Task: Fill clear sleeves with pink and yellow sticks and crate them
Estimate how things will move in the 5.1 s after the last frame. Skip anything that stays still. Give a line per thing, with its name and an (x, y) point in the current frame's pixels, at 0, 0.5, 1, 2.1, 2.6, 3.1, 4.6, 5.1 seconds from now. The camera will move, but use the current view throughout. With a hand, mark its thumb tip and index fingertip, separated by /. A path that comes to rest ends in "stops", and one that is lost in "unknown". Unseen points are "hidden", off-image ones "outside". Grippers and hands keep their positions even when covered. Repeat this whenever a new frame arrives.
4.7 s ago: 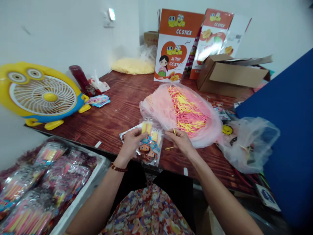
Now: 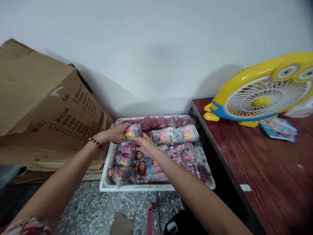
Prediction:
right hand: (132, 138)/(135, 135) (144, 144)/(146, 143) (163, 154)/(162, 154) (203, 187)/(196, 183) (206, 194)/(200, 190) (211, 201)/(204, 196) outside unknown

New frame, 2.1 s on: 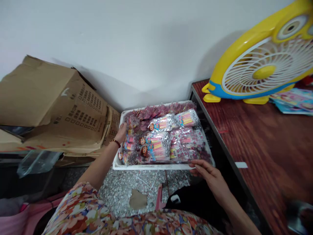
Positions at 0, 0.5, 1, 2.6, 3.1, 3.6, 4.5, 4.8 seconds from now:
right hand: (196, 164)/(192, 162) (199, 170)/(197, 168) (203, 175)/(200, 172) outside unknown

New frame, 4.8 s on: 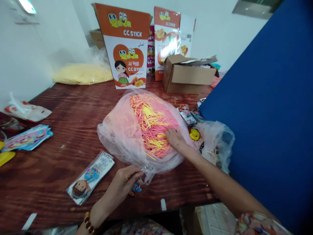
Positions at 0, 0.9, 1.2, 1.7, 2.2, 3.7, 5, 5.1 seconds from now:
clear cartoon-printed sleeve: (140, 180) (136, 166) (138, 165) (139, 158) (141, 149) (155, 180) (135, 187) (132, 187)
bunch of yellow sticks: hidden (158, 137) (163, 128) (155, 132) (149, 138) (159, 181) (137, 183) (134, 182)
left hand: (142, 173)/(144, 180) (139, 156)/(139, 161) (143, 152)/(142, 160) (145, 147)/(146, 150) (147, 137)/(149, 138) (146, 180)/(146, 175) (131, 176)/(130, 178) (132, 174)/(130, 176)
right hand: (169, 135)/(166, 136) (156, 136)/(155, 135) (159, 128)/(159, 125) (149, 136)/(145, 134) (152, 125)/(144, 126) (174, 184)/(171, 179) (146, 187)/(146, 176) (142, 181)/(141, 181)

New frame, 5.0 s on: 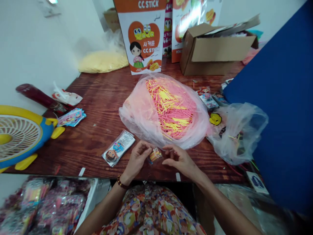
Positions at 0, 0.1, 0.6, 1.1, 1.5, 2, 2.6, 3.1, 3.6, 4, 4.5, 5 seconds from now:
clear cartoon-printed sleeve: (155, 155) (150, 155) (135, 154) (130, 150) (134, 148) (138, 147) stops
bunch of yellow sticks: (155, 155) (153, 154) (146, 146) (141, 145) (142, 143) (141, 144) (141, 144) (141, 144) (141, 144) hidden hidden hidden
clear cartoon-printed sleeve: hidden hidden hidden hidden hidden hidden (119, 145) (113, 147) (134, 144) (139, 148) (140, 149) (150, 143)
bunch of yellow sticks: hidden hidden hidden hidden hidden hidden hidden (180, 112) (184, 117) (176, 119) (180, 117) (173, 114)
left hand: (150, 149)/(149, 151) (151, 148)/(149, 149) (147, 149)/(147, 146) (142, 147)/(143, 148) (140, 145)/(141, 144) (130, 143)/(129, 138) (122, 138)/(118, 135) (114, 134)/(112, 135) (137, 132)/(134, 134) (143, 136)/(142, 137) (144, 137)/(143, 138) (157, 130)/(154, 134)
right hand: (163, 159)/(162, 151) (160, 154)/(159, 154) (149, 142)/(152, 147) (147, 144)/(147, 147) (165, 133)/(166, 138) (184, 124)/(182, 126) (181, 119)/(179, 119) (182, 116)/(181, 118) (181, 121)/(182, 121) (183, 119)/(179, 121) (181, 118)/(180, 120) (168, 119)/(167, 119)

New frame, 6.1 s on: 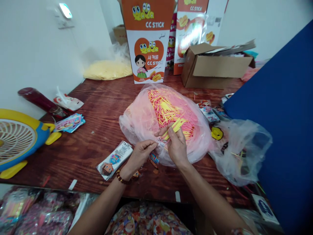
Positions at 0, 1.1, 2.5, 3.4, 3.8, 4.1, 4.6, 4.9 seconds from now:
clear cartoon-printed sleeve: (156, 154) (163, 140) (148, 150) (138, 170) stops
bunch of yellow sticks: (174, 129) (169, 133) (152, 142) (139, 160) stops
left hand: (158, 144)/(157, 150) (167, 129)/(169, 130) (156, 148)/(156, 146) (123, 153)/(124, 149) (123, 146)/(119, 144) (123, 145)/(120, 148) (120, 144)/(119, 146) (119, 143)/(121, 143)
right hand: (170, 127)/(167, 128) (174, 128)/(168, 119) (156, 135)/(156, 140) (143, 149)/(140, 150) (164, 139)/(162, 138) (183, 129)/(183, 130) (170, 126)/(169, 128) (171, 127)/(170, 128)

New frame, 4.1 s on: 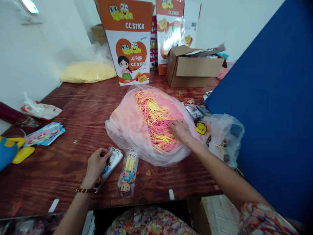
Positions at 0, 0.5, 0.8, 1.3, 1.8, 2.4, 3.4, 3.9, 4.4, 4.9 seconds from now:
clear cartoon-printed sleeve: (109, 166) (108, 164) (105, 165) (101, 166) (122, 163) (148, 156) (154, 155) (148, 156) (154, 151) (153, 151)
bunch of pink sticks: hidden hidden hidden hidden (172, 128) (179, 121) (169, 126) (168, 128) (174, 123) (166, 128)
left hand: (111, 152)/(109, 155) (109, 151)/(108, 153) (107, 150)/(109, 149) (106, 146)/(106, 147) (127, 145)/(125, 148) (153, 139)/(150, 145) (158, 141)/(153, 150) (156, 141)/(153, 143) (154, 141)/(151, 149) (155, 140)/(158, 142)
right hand: (171, 128)/(172, 129) (159, 126)/(159, 128) (160, 127)/(159, 128) (164, 124)/(165, 127) (168, 128)/(170, 127) (174, 121)/(175, 122) (168, 122)/(166, 124) (166, 124)/(166, 124) (173, 120)/(172, 119) (163, 124)/(162, 122)

